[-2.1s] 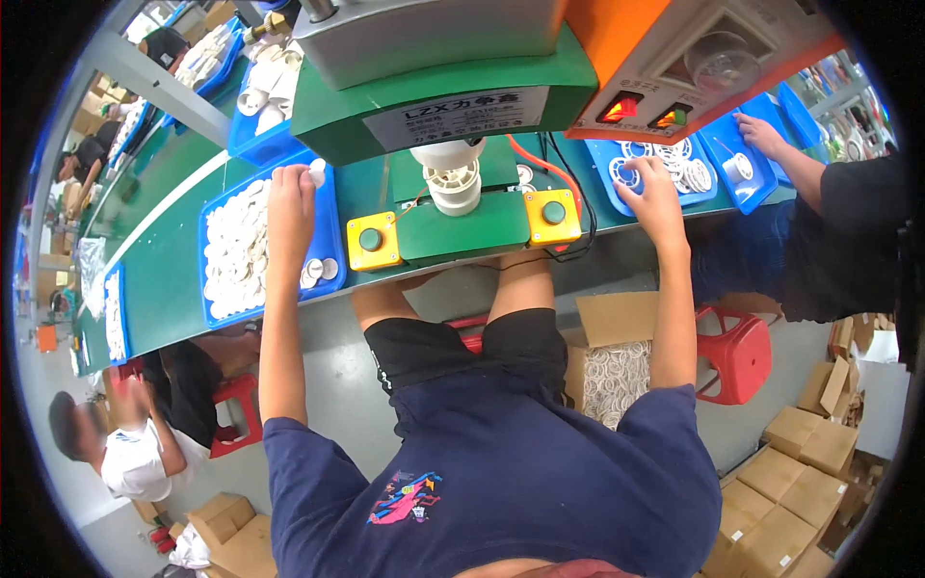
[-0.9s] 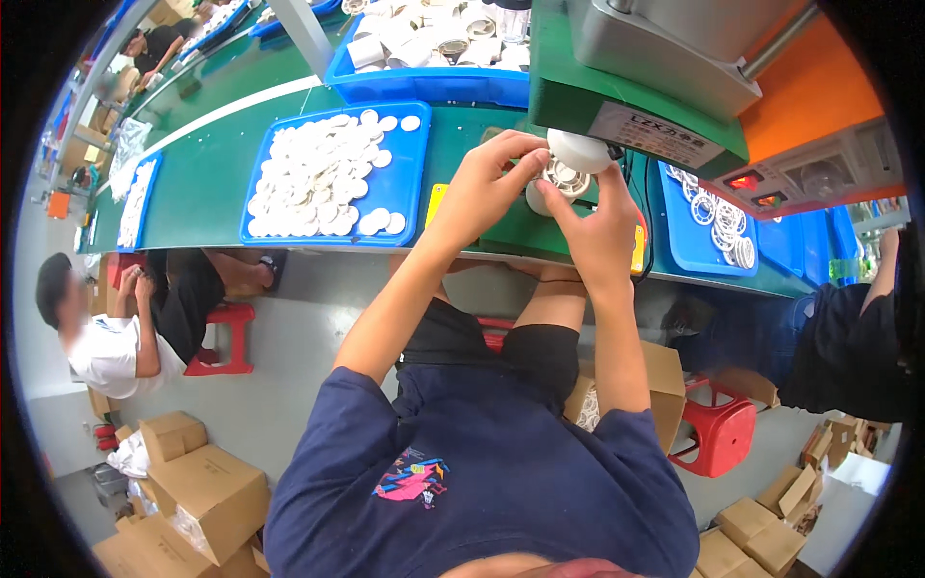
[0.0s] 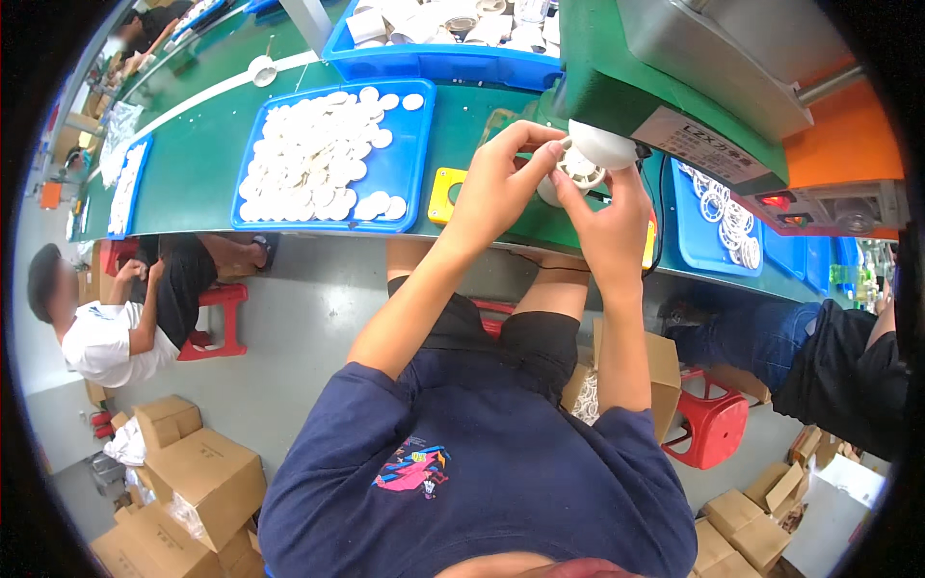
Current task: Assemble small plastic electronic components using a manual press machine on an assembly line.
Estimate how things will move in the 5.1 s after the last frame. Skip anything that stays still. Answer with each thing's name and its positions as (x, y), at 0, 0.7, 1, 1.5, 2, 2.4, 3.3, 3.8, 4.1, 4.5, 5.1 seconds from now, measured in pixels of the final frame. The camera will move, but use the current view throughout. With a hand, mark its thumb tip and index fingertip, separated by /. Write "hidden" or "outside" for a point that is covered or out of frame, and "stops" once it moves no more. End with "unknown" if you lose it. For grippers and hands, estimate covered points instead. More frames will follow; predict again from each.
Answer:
white cylindrical housing with wire: (574, 173) (574, 173) (574, 173) (574, 173) (574, 173) (599, 169) (777, 222) (782, 229) stops
white cylindrical housing with wire: hidden hidden hidden hidden hidden hidden (425, 24) (448, 26) (561, 134) (564, 173) (567, 173)
left hand: (559, 149)/(560, 138) (564, 150)/(568, 138) (460, 221)/(459, 195) (515, 189)/(504, 158) (497, 182)/(497, 193) (483, 174)/(498, 173) (446, 38)/(417, 20) (462, 35)/(430, 6) (568, 164)/(561, 92) (562, 194)/(569, 135) (565, 152)/(567, 135)
right hand: (555, 177)/(587, 144) (556, 172)/(600, 147) (632, 242)/(659, 228) (635, 215)/(642, 214) (548, 199)/(578, 170) (568, 180)/(609, 150) (761, 220)/(788, 232) (731, 296)/(748, 298) (660, 316)/(676, 315) (656, 299)/(668, 292) (671, 275)/(680, 267)

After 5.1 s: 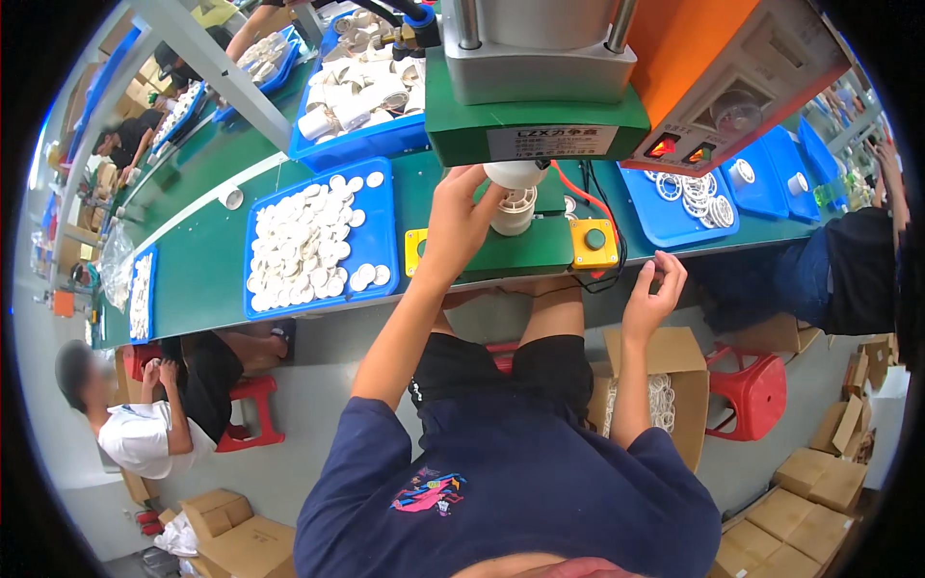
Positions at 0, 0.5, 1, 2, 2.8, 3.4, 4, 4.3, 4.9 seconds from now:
white slotted plastic ring: hidden hidden (669, 197) (659, 206) (677, 204) (625, 220) (513, 193) stops
small white plastic disc: hidden hidden hidden (374, 176) (358, 183) (423, 182) (518, 188) (518, 188) hidden
left hand: (507, 186)/(505, 170) (465, 210)/(459, 211) (454, 214)/(447, 216) (381, 184)/(373, 170) (355, 178)/(354, 180) (512, 186)/(517, 166) (495, 175)/(500, 172) (499, 180)/(502, 172) (494, 185)/(493, 178)
right hand: (650, 263)/(657, 253) (666, 216)/(686, 207) (659, 200)/(669, 194) (652, 209)/(668, 193) (667, 205)/(682, 190) (617, 231)/(641, 207) (517, 211)/(533, 177) (521, 214)/(523, 173) (513, 214)/(520, 185)

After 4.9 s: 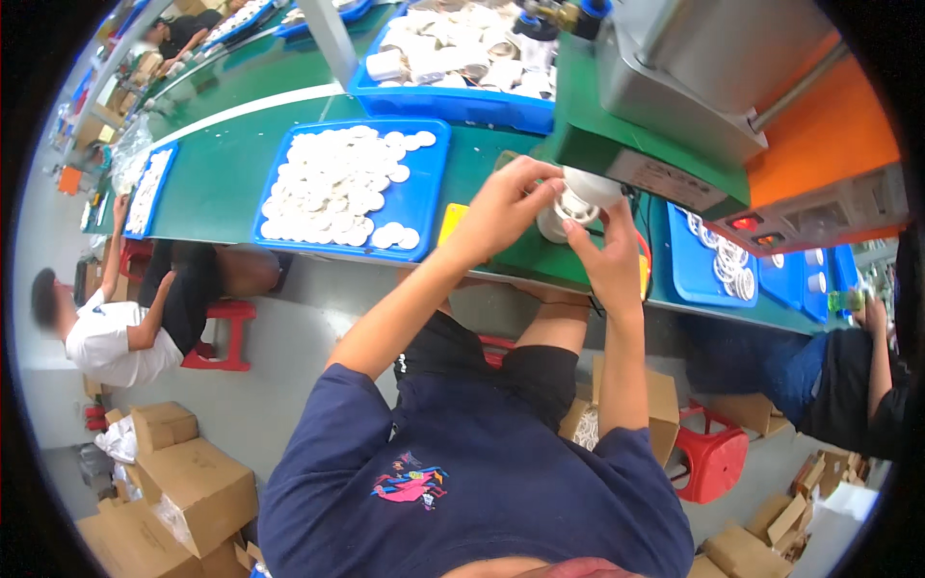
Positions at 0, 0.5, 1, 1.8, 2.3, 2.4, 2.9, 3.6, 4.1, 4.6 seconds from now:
white cylindrical housing with wire: (568, 212) (568, 212) (568, 212) (568, 212) (568, 212) (571, 209) (649, 283) (778, 271) stops
left hand: (559, 189)/(558, 181) (558, 196)/(553, 177) (483, 256)/(489, 229) (534, 189)/(529, 197) (518, 191)/(506, 213) (516, 189)/(503, 213) (515, 195)/(503, 212) (546, 212)/(529, 219) (460, 89)/(438, 65) (459, 69)/(431, 54)
right hand: (568, 224)/(582, 197) (589, 238)/(616, 204) (635, 286)/(641, 276) (626, 284)/(635, 275) (565, 231)/(591, 211) (550, 221)/(577, 196) (635, 282)/(663, 260) (768, 263)/(782, 272) (737, 289)/(752, 283) (718, 281)/(719, 275)

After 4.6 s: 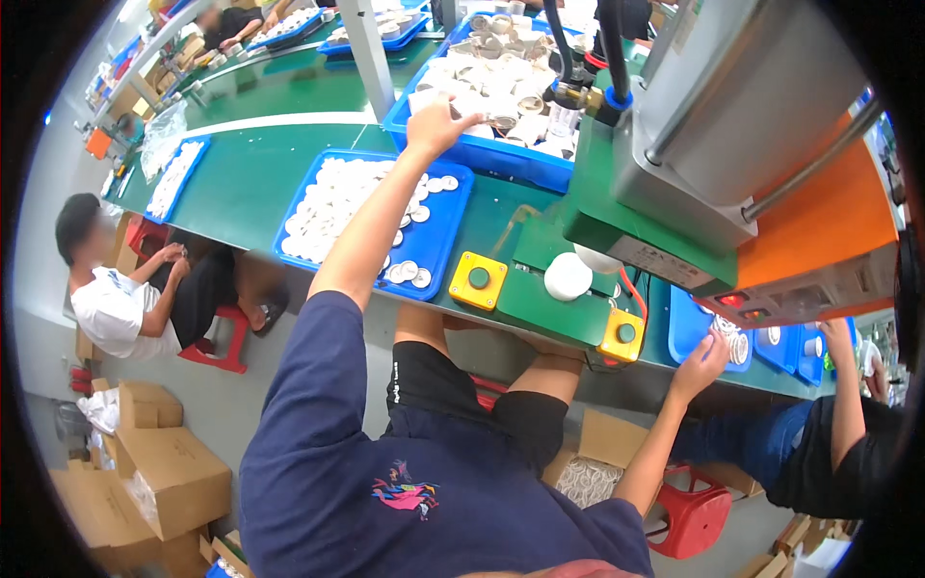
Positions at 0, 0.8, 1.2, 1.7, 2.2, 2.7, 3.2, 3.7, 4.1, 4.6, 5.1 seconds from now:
white cylindrical housing with wire: (426, 103) (565, 272) stops
white slotted plastic ring: hidden hidden hidden hidden hidden (698, 333) (683, 311) (695, 315) (633, 287) (581, 255) (587, 258)
small white plastic disc: hidden hidden hidden hidden hidden hidden (419, 169) (569, 262) (575, 260) stops
left hand: (478, 117)/(452, 98) (560, 289)/(569, 253) (552, 284)/(579, 259) (573, 291)/(594, 251) (551, 279)/(544, 262) (462, 199)/(464, 184) (416, 181)/(424, 164) (571, 278)/(585, 267) (579, 256)/(586, 241) (543, 264)/(549, 247) (566, 265)/(565, 245)
right hand: (709, 336)/(711, 330) (710, 338)/(700, 334) (706, 335)/(698, 331) (693, 312)/(711, 299) (699, 302)/(712, 296) (688, 327)/(698, 320) (675, 316)/(684, 313) (682, 318)/(704, 303) (618, 308)/(642, 271) (572, 286)/(593, 250) (576, 290)/(591, 249)

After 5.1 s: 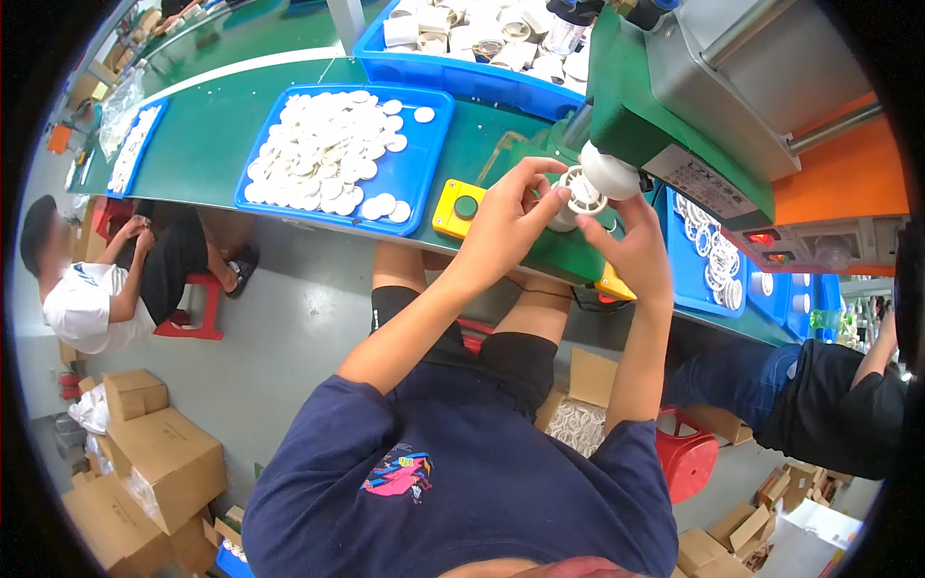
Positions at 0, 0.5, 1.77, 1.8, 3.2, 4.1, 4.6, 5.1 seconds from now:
white cylindrical housing with wire: (572, 202) (572, 202) (572, 202) (572, 202) (764, 284) (766, 275) stops
white cylindrical housing with wire: hidden hidden hidden hidden hidden hidden (594, 201) (568, 194)
left hand: (566, 195)/(564, 174) (566, 191)/(561, 173) (476, 242)/(478, 202) (480, 241)/(482, 199) (508, 139)/(505, 133) (491, 43)/(464, 17) (578, 174)/(562, 174) (544, 165)/(553, 161)
right hand: (577, 222)/(592, 179) (573, 221)/(588, 164) (629, 258)/(629, 265) (631, 254)/(632, 262) (756, 273)/(775, 279) (747, 290)/(764, 301) (615, 285)/(632, 274) (545, 205)/(579, 177)

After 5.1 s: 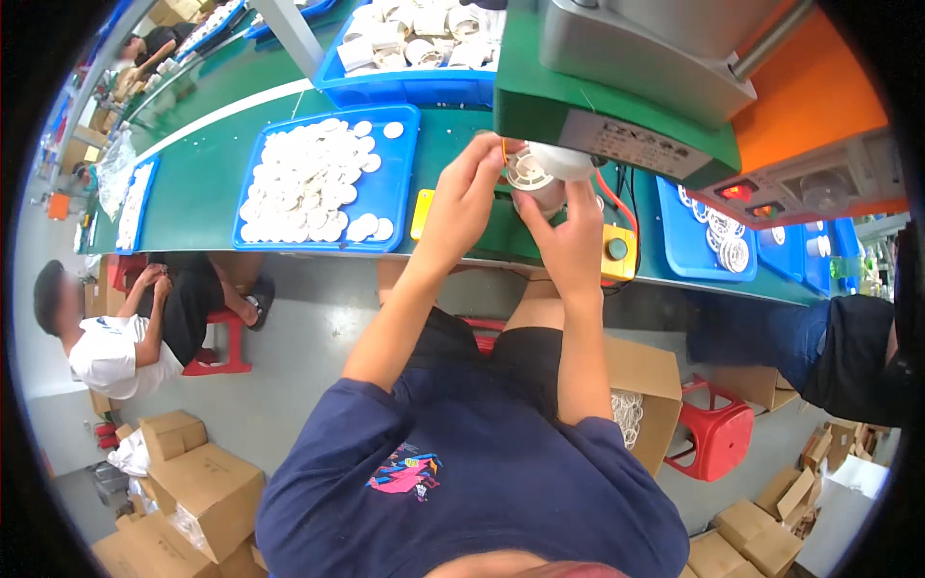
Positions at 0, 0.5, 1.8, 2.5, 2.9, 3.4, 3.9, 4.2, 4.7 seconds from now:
white slotted plastic ring: hidden hidden hidden (682, 226) (679, 232) (680, 225) (709, 230) (610, 200) (562, 171)
small white plastic disc: hidden (393, 127) (393, 127) (403, 156) (411, 176) (456, 171) (510, 168) (546, 168) (546, 168)
left hand: (508, 156)/(520, 150) (517, 159)/(518, 156) (387, 145)/(381, 123) (387, 137)/(379, 125) (400, 167)/(404, 169) (531, 169)/(530, 154) (532, 163)/(531, 155) (513, 177)/(520, 162) (513, 196)/(518, 182)
right hand: (518, 195)/(548, 160) (529, 200)/(557, 171) (684, 218)/(697, 210) (684, 231)/(714, 213) (673, 233)/(695, 213) (672, 229)/(690, 217) (700, 227)/(714, 220) (591, 209)/(619, 182) (549, 186)/(568, 147)

